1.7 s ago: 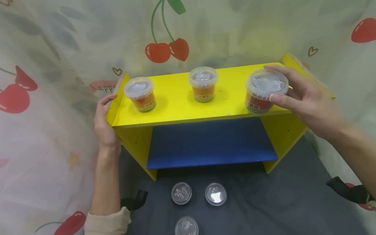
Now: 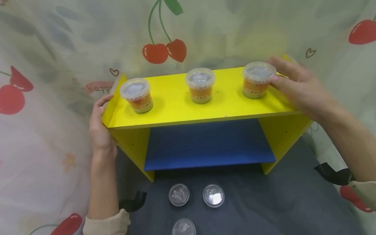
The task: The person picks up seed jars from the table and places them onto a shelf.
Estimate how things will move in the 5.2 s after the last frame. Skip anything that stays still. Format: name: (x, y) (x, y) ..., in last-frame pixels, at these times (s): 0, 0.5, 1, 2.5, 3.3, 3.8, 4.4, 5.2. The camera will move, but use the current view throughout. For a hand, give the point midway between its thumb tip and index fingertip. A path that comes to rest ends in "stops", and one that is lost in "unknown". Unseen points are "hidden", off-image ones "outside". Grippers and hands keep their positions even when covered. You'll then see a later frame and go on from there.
left hand: (111, 101) (109, 103) (104, 117) (151, 174) (173, 199) (177, 210) (179, 219) (185, 222)
right hand: (268, 69) (279, 69) (298, 67) (308, 87) stops

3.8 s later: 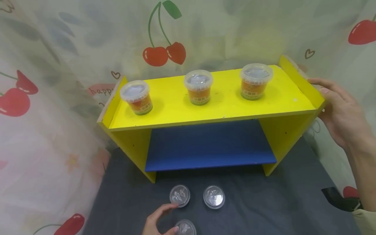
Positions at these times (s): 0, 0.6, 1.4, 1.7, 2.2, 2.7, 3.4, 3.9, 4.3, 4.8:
clear lidded jar of dark seeds: (185, 229) (185, 229) (185, 229) (184, 230) (185, 230) (185, 228) (178, 217) (172, 202) (170, 193) (166, 176)
left hand: (177, 211) (179, 220) (185, 223) (186, 223) (187, 224) (187, 222) (182, 211) (174, 196) (172, 187) (167, 173)

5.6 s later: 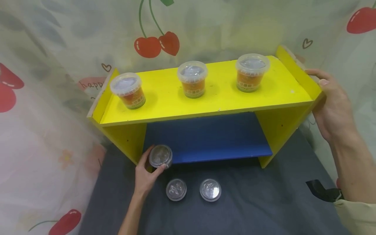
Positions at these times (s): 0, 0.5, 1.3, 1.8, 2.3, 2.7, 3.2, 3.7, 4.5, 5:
left hand: (160, 154) (158, 149) (157, 149) (154, 154) (153, 164) (160, 174) (170, 182) (174, 186) (179, 185) (179, 184)

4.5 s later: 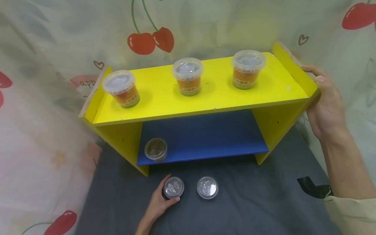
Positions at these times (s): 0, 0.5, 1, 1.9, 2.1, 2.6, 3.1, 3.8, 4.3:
clear lidded jar of dark seeds: (173, 187) (174, 187) (174, 185) (181, 177) (183, 174) (187, 166) (189, 155) (192, 147) (193, 146)
left hand: (176, 183) (176, 182) (176, 180) (180, 173) (181, 170) (185, 162) (186, 152) (189, 146) (190, 145)

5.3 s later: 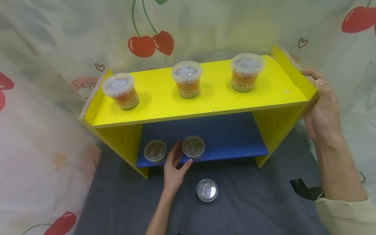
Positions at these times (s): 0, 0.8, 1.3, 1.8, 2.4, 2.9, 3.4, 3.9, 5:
clear lidded jar of dark seeds: (207, 191) (207, 191) (207, 191) (207, 191) (207, 191) (207, 190) (207, 191) (208, 189) (216, 181)
left hand: (185, 151) (187, 165) (196, 175) (202, 182) (207, 185) (209, 186) (210, 187) (211, 186) (219, 177)

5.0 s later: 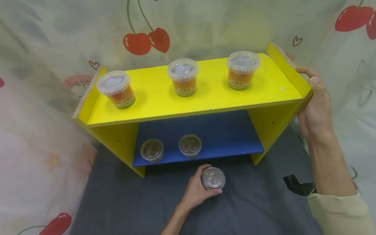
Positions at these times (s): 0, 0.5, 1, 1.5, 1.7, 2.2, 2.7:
clear lidded jar of dark seeds: (213, 179) (219, 171) (227, 161) (231, 148) (231, 145) (231, 140) (233, 141)
left hand: (215, 175) (221, 167) (227, 158) (229, 145) (229, 142) (229, 137) (232, 138)

